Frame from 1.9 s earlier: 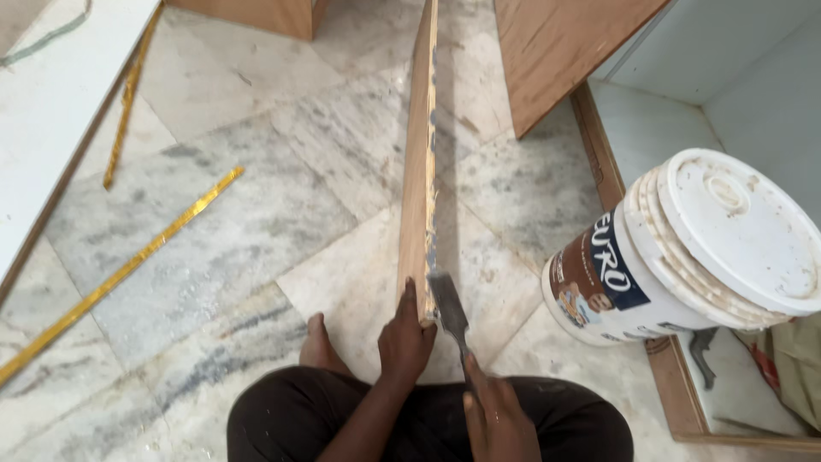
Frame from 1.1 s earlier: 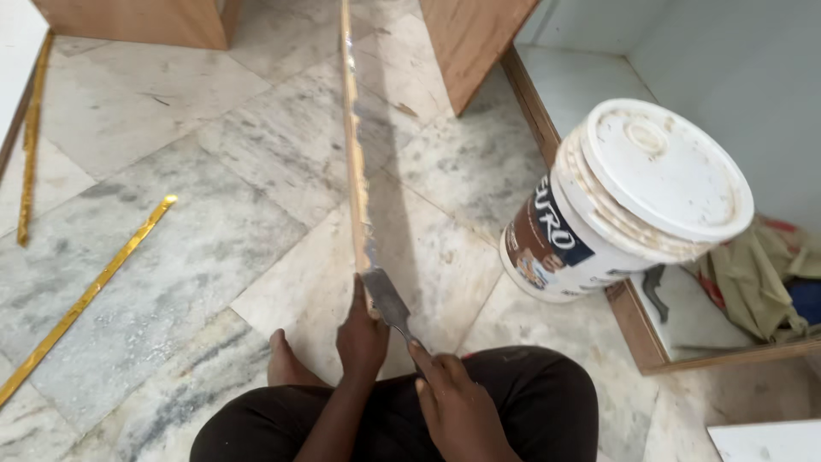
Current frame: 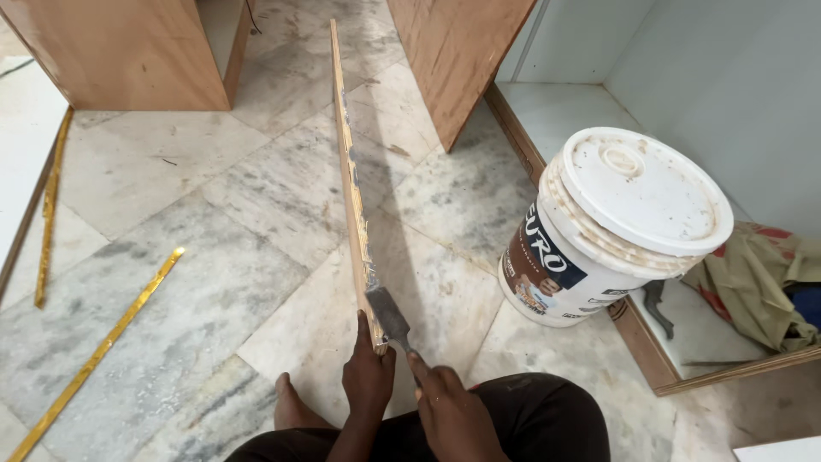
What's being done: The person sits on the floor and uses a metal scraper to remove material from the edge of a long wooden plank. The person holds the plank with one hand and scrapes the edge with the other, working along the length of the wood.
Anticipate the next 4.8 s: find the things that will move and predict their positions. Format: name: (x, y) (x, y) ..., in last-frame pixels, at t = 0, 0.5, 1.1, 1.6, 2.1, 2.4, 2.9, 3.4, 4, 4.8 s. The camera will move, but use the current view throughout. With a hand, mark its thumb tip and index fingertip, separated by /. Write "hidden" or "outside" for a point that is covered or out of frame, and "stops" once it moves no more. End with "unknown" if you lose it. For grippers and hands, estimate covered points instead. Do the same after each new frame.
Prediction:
long plywood plank: (351, 184) (350, 187) (345, 188) (348, 196) (348, 195) (348, 193) (348, 194) (344, 191) (353, 204) (350, 199)
metal scraper (wide chisel): (404, 344) (405, 338) (406, 353) (410, 355) (408, 354) (402, 344) (402, 339) (401, 327) (401, 338) (399, 329)
right hand: (424, 401)/(420, 363) (422, 389)/(418, 353) (420, 397)/(412, 361) (426, 399)/(417, 360) (422, 395)/(414, 358) (416, 386)/(406, 346) (414, 380)/(406, 343) (413, 371)/(408, 330) (412, 377)/(405, 336) (411, 371)/(403, 330)

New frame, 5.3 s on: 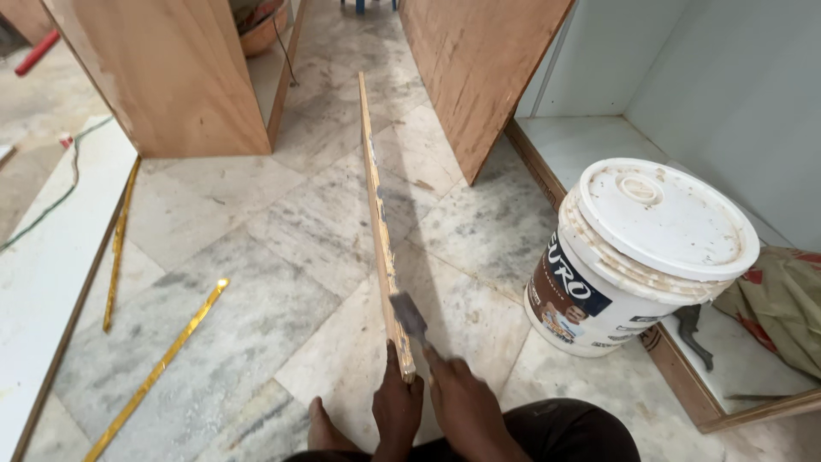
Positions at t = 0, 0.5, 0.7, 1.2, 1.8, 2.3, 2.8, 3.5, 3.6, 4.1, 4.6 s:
metal scraper (wide chisel): (422, 341) (423, 335) (423, 328) (424, 332) (424, 325) (423, 320) (420, 301) (419, 298) (417, 299) (418, 289) (417, 291)
right hand: (434, 386)/(427, 344) (433, 374)/(429, 343) (434, 366)/(430, 337) (433, 370)/(429, 336) (432, 358)/(430, 329) (430, 352)/(427, 326) (429, 335)/(425, 309) (427, 332)/(423, 303) (425, 333)/(422, 304) (426, 322)/(423, 295) (424, 324)/(422, 295)

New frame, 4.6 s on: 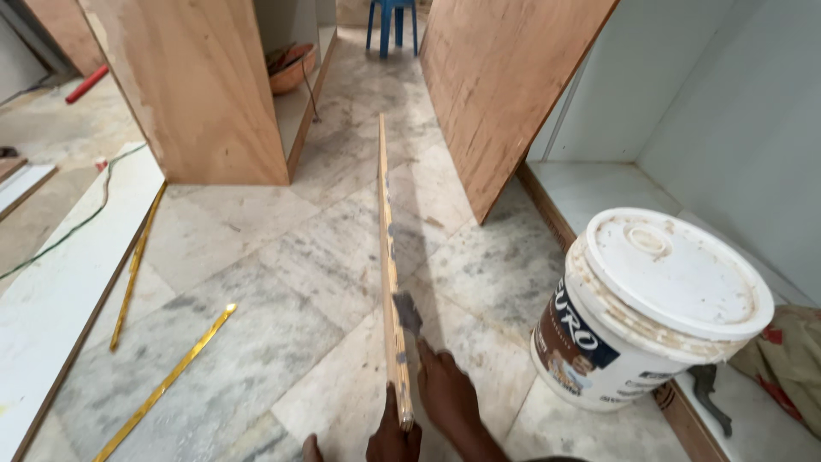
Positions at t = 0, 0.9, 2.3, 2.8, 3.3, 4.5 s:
metal scraper (wide chisel): (416, 335) (420, 413) (470, 402) (489, 424) (475, 425) (461, 342)
left hand: (412, 428)/(385, 381) (417, 431)/(383, 383) (427, 421)/(404, 378) (411, 411)/(421, 369) (417, 409)/(424, 375) (425, 413)/(432, 375)
right hand: (421, 371)/(420, 340) (442, 453)/(437, 411) (485, 439)/(481, 412) outside/(499, 434) (480, 460)/(480, 432) (462, 366)/(465, 347)

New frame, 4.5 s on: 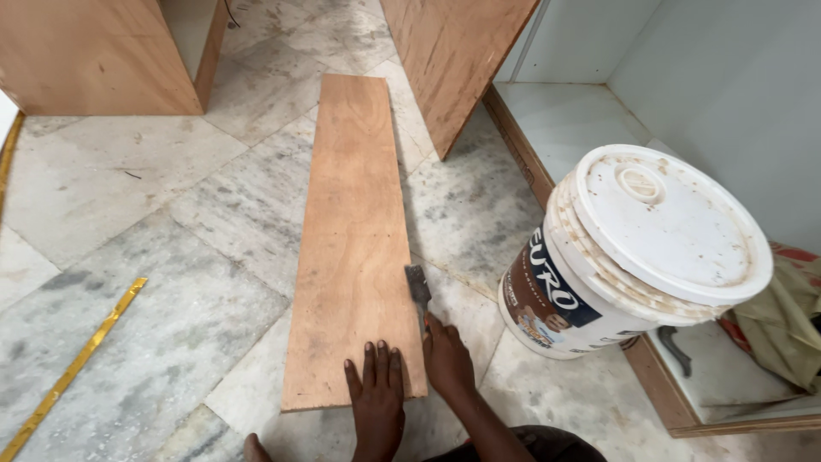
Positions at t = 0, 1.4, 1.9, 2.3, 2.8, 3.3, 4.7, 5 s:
long plywood plank: (354, 221) (356, 227) (349, 223) (342, 220) (330, 214) (320, 199) (326, 207) (328, 207)
metal scraper (wide chisel): (425, 308) (414, 226) (405, 195) (410, 190) (432, 262) (437, 367) (383, 384) (380, 359)
left hand: (385, 389)/(392, 349) (406, 380)/(396, 371) unknown
right hand: (426, 335)/(429, 312) (416, 244)/(418, 230) (405, 204)/(406, 195) (411, 200)/(410, 195) (434, 284)/(429, 280) (449, 428)/(449, 388) (398, 438)/(392, 385) (388, 405)/(386, 357)

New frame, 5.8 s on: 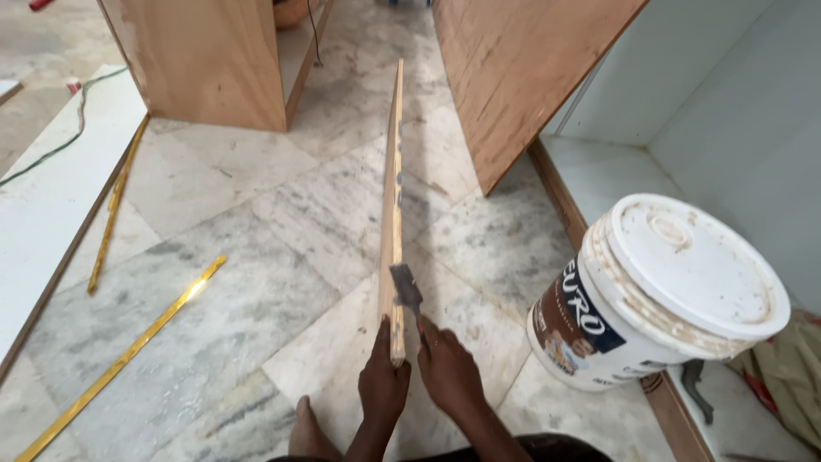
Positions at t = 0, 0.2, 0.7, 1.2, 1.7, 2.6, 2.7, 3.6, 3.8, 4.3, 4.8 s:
long plywood plank: (394, 212) (393, 217) (396, 217) (394, 222) (398, 237) stops
metal scraper (wide chisel): (416, 312) (416, 328) (417, 321) (417, 296) (424, 323) (414, 286) (414, 289) (418, 282) (419, 286) (416, 280) (411, 263)
left hand: (403, 368)/(381, 321) (401, 364)/(380, 316) (404, 367)/(382, 318) (402, 385)/(376, 337) (413, 374)/(377, 322) (407, 331)/(380, 286) (405, 337)/(380, 298) (403, 342)/(382, 301) (408, 337)/(384, 289) (409, 334)/(383, 289) (404, 338)/(380, 295)
right hand: (421, 354)/(423, 324) (419, 366)/(422, 331) (420, 359)/(423, 324) (421, 328)/(423, 297) (425, 354)/(431, 333) (420, 314)/(418, 286) (416, 315)/(413, 284) (422, 305)/(420, 278) (420, 310)/(419, 280) (417, 303)/(413, 270) (417, 292)/(416, 266)

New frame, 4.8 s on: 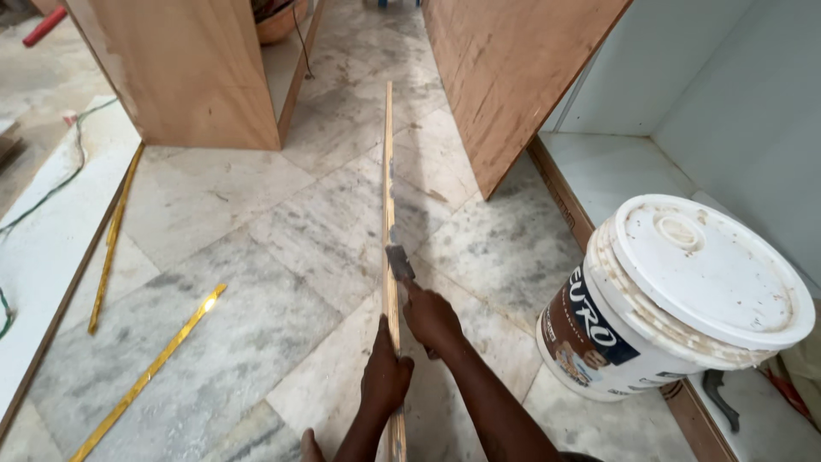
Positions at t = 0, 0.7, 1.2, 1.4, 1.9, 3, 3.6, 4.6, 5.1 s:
metal scraper (wide chisel): (408, 284) (411, 277) (411, 277) (410, 277) (406, 276) (406, 276) (409, 262) (408, 268) (408, 270)
right hand: (415, 315)/(414, 287) (415, 298)/(410, 266) (417, 293)/(410, 263) (416, 294)/(410, 267) (412, 295)/(406, 267) (407, 288)/(401, 259) (416, 285)/(408, 261) (416, 290)/(411, 263) (410, 284)/(407, 252)

